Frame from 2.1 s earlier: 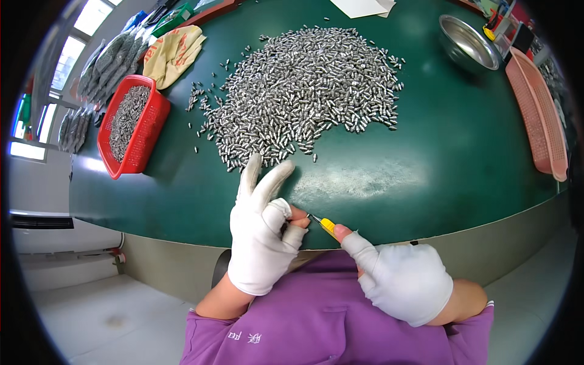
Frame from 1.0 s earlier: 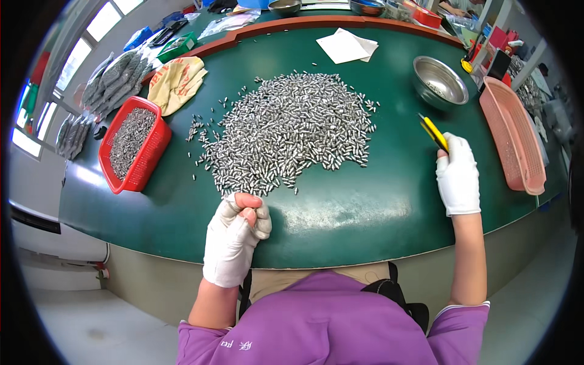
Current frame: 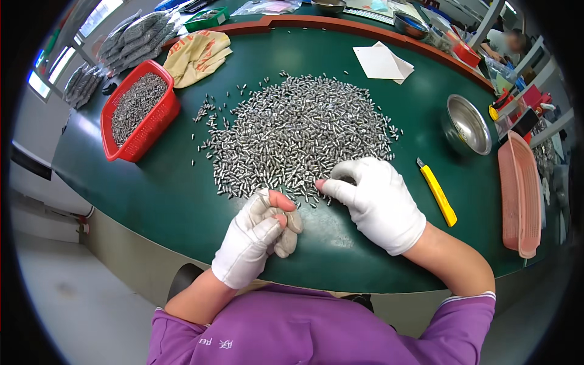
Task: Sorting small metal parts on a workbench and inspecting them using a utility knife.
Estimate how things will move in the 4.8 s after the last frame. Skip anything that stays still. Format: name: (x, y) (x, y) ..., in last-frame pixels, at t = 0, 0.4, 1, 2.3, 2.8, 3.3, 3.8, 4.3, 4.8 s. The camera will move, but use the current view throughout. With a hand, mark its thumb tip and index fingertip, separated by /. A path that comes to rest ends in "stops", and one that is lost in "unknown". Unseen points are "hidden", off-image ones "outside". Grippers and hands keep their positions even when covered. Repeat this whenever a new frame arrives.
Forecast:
left hand: (282, 215)/(287, 208) (293, 213)/(298, 205) (303, 217)/(311, 222) (301, 215)/(317, 221) (309, 219)/(315, 213) (300, 211)/(312, 217) (298, 216)/(311, 214) (312, 223)/(320, 220) (306, 219)/(319, 220)
right hand: (344, 194)/(329, 185) (340, 209)/(337, 204) (338, 201)/(336, 193) (335, 202)/(340, 197) (320, 223)/(324, 211) (350, 194)/(347, 185) (349, 204)/(347, 194) (321, 228)/(324, 217) (346, 201)/(344, 191)

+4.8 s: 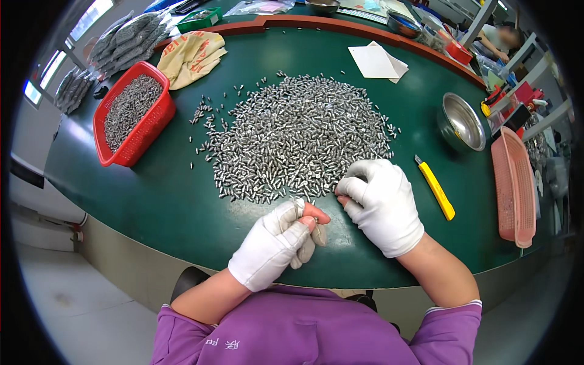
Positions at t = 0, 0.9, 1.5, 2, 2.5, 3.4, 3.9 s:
left hand: (310, 219)/(323, 219) (306, 215)/(316, 218) (307, 217)/(314, 210) (312, 220)/(320, 221) (307, 215)/(318, 217) (319, 218)/(317, 217) (304, 212)/(314, 218)
right hand: (347, 199)/(346, 190) (362, 199)/(364, 190) (346, 203)/(347, 195) (339, 206)/(340, 198) (335, 206)/(340, 193) (326, 223)/(323, 212) (330, 208)/(335, 201)

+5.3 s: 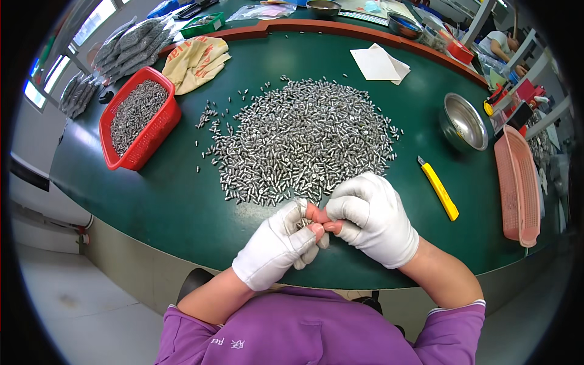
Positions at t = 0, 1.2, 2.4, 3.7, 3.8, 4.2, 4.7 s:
left hand: (320, 221)/(325, 221) (319, 222)/(324, 218) (317, 220)/(323, 223) (318, 219)/(322, 223) (317, 214)/(321, 224) (313, 211)/(320, 223) (319, 221)/(323, 222)
right hand: (328, 224)/(331, 211) (327, 226)/(330, 216) (333, 216)/(331, 204) (334, 211)/(329, 199) (338, 205)/(330, 195) (342, 202)/(340, 195) (326, 232)/(327, 217)

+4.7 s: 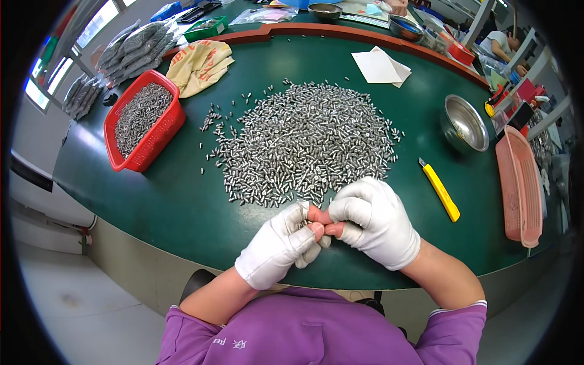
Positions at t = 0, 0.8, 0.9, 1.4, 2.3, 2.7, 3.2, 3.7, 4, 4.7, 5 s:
handful of small metal parts: (308, 224) (313, 224) (311, 220) (313, 220) (303, 220) (301, 218) (306, 222) (303, 222) (304, 221) (271, 208) hidden
left hand: (320, 221)/(325, 223) (313, 214)/(323, 225) (319, 217)/(325, 224) (317, 217)/(320, 223) (320, 219)/(320, 219) (315, 216)/(318, 218) (322, 223)/(324, 218) (321, 222)/(318, 223) (320, 220)/(318, 221) (269, 185)/(282, 195) (132, 84)/(137, 86)
right hand: (328, 233)/(329, 218) (335, 210)/(340, 201) (331, 220)/(335, 208) (353, 192)/(351, 181) (342, 206)/(343, 198) (348, 200)/(352, 195) (327, 229)/(331, 218) (334, 226)/(334, 219) (340, 213)/(343, 205) (377, 161)/(387, 121) (373, 164)/(372, 130)

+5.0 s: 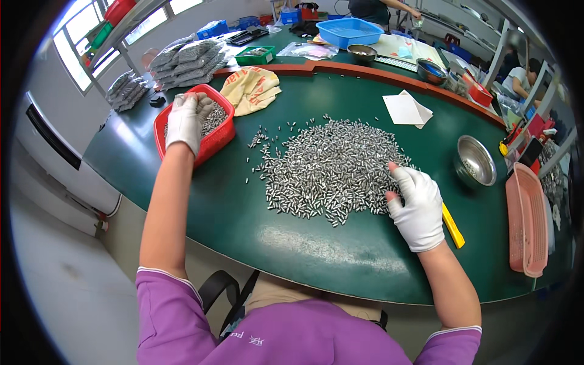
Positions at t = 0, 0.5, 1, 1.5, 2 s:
yellow utility knife: (450, 222) (450, 222) (446, 223) (413, 273) (346, 284)
left hand: (192, 94)/(196, 96) (244, 156)/(242, 152) (314, 263)/(316, 258) (314, 259)/(317, 256) (313, 265)/(312, 262)
right hand: (392, 194)/(392, 164) (400, 193)/(404, 183) (444, 239)/(457, 226) (420, 295)/(416, 279) (349, 317)/(351, 285)

